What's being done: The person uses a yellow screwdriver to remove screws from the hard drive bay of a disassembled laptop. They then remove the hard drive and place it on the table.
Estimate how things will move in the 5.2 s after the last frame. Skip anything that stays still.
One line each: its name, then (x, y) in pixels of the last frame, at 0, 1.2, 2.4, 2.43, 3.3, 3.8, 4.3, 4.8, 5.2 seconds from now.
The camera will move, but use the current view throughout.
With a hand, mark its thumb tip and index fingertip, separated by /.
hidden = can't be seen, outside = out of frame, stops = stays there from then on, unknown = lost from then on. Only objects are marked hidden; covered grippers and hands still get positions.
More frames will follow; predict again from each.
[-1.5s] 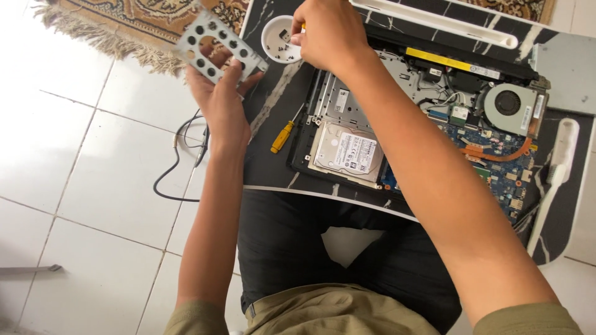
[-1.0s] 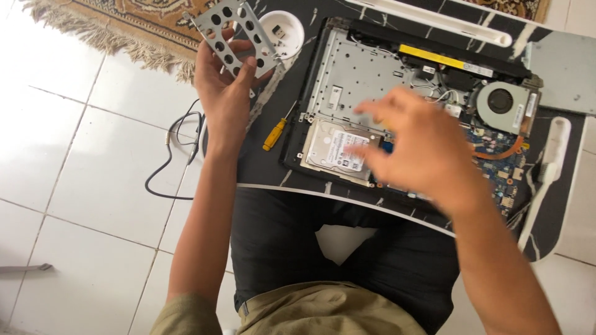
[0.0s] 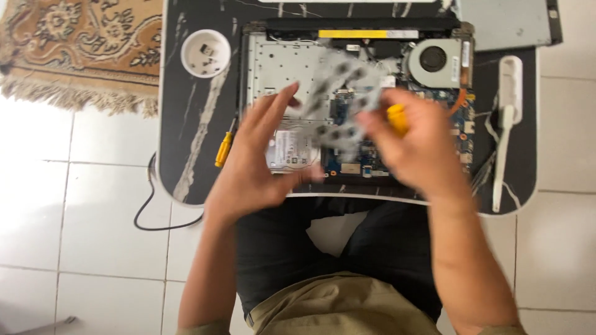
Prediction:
perforated metal drive bracket: (343, 100) (505, 136) (494, 128) stops
silver laptop hard drive: (293, 148) (291, 150) (292, 137) (284, 131) (192, 135) (199, 136) stops
yellow screwdriver: (397, 118) (546, 147) hidden hidden (380, 185) (384, 184) (386, 181) (383, 179) (387, 177)
left hand: (323, 173)/(295, 91) (290, 180)/(289, 124) (290, 163)/(291, 105) (284, 159)/(286, 101) (210, 127)/(165, 119) (211, 125)/(181, 117) (256, 149)/(251, 125) (325, 162)/(313, 130) (330, 163)/(325, 133)
right hand: (361, 116)/(359, 121) (519, 137)/(539, 118) (344, 182)/(355, 156) (344, 182)/(355, 157) (346, 185)/(356, 158) (355, 174)/(358, 160) (363, 166)/(362, 160) (371, 163)/(363, 160) (357, 165)/(363, 160)

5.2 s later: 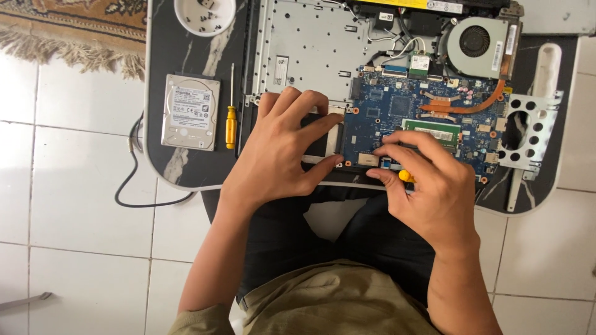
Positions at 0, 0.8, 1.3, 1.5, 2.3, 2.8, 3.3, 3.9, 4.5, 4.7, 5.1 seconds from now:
yellow screwdriver: (406, 175) (395, 175) (403, 174) (518, 199) (563, 235) (517, 195) (507, 192) (510, 192) (519, 199) stops
left hand: (344, 155)/(342, 120) (349, 150)/(337, 120) (335, 146)/(335, 119) (333, 146)/(332, 116) (386, 174)/(346, 91) (385, 122)/(358, 70) (361, 93)/(354, 77) (361, 102)/(349, 78) (360, 153)/(349, 118) (353, 144)/(349, 120) (345, 135)/(345, 117)
right hand: (372, 159)/(380, 154) (404, 154)/(383, 155) (382, 154)/(384, 146) (480, 175)/(480, 155) (591, 208)/(557, 215) (476, 176)/(496, 157) (457, 177)/(501, 149) (461, 171)/(497, 154) (471, 178)/(505, 166) stops

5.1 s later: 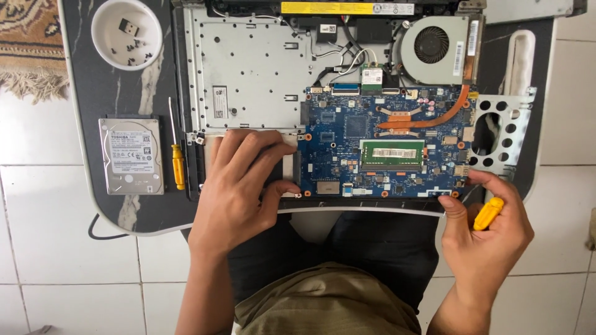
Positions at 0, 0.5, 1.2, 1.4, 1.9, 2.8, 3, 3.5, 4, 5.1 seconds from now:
yellow screwdriver: (488, 211) (485, 215) (545, 125) (396, 73) (353, 58) (330, 67) (337, 66) (329, 75) (323, 77) (307, 117)
left hand: (296, 171)/(293, 151) (319, 197)/(296, 154) (332, 200)/(301, 141) (329, 200)/(293, 154) (324, 197)/(294, 153) (324, 197)/(293, 154) (324, 197)/(293, 154) (325, 199)/(294, 154) (327, 200)/(295, 155) (315, 137)/(306, 114)
right hand: (444, 189)/(475, 178) (438, 195)/(466, 177) (549, 129)/(511, 112) (367, 81)/(373, 74) (318, 71)/(336, 59) (300, 63)/(327, 52) (314, 45)/(316, 62) (329, 66)/(305, 75) (331, 51)/(302, 52) (307, 95)/(281, 115)

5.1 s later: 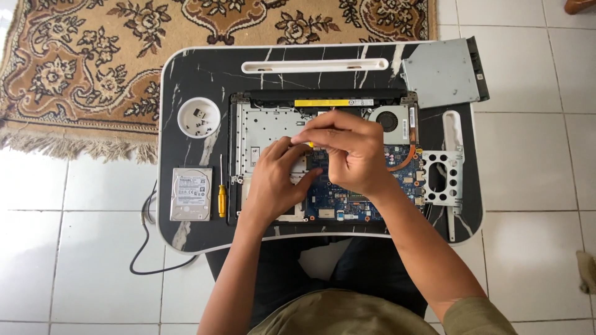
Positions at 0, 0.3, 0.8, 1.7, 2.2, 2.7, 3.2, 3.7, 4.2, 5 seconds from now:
yellow screwdriver: (310, 144) (314, 144) (321, 142) (317, 144) (319, 140) (317, 142) (316, 142) (320, 137) (403, 150) (440, 171)
left hand: (318, 171)/(311, 153) (319, 172)/(311, 157) (318, 171)/(312, 155) (318, 169)/(312, 155) (321, 168)/(313, 155) (312, 157)/(312, 156) (312, 154)/(309, 155) (313, 154)/(311, 152) (306, 148)/(306, 151) (187, 121)/(192, 135)
right hand: (310, 131)/(294, 143) (304, 140)/(295, 143) (319, 136)/(306, 138) (307, 143)/(303, 137) (316, 135)/(302, 134) (307, 142)/(300, 135) (308, 136)/(297, 132) (318, 128)/(302, 122) (419, 142)/(421, 126) (441, 170)/(427, 161)

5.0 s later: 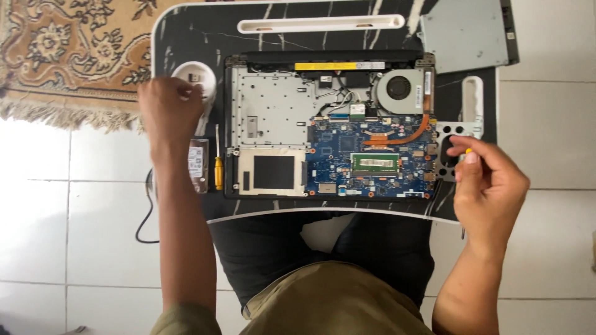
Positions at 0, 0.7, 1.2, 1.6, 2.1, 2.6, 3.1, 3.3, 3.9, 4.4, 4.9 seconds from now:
yellow screwdriver: (468, 152) (453, 206) (454, 198) (452, 197) (451, 198) (451, 196) stops
left hand: (188, 93)/(194, 108) (318, 191)/(301, 168) (315, 185)/(302, 173) (314, 182)/(302, 173) (317, 180)/(301, 171) (315, 179)/(302, 167) (320, 182)/(301, 173) (321, 161)/(300, 133) (311, 133)/(306, 115) (307, 126)/(303, 117) (325, 186)/(298, 153)
right hand: (470, 150)/(453, 140) (410, 200)/(437, 173) (418, 191)/(438, 170) (422, 190)/(440, 170) (423, 190)/(440, 170) (421, 189)/(438, 171) (419, 187)/(434, 167) (418, 186)/(434, 162) (416, 188)/(437, 164) stops

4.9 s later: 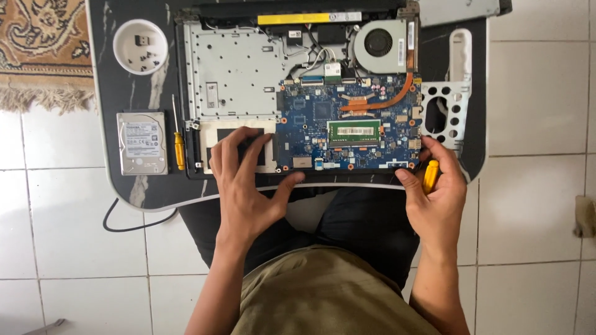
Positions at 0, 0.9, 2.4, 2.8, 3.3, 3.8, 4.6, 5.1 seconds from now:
left hand: (302, 171)/(271, 136) (294, 161)/(268, 143) (301, 161)/(272, 135) (302, 159)/(274, 134) (293, 160)/(274, 133) (326, 169)/(270, 131) (325, 163)/(273, 127) (323, 159)/(274, 126)

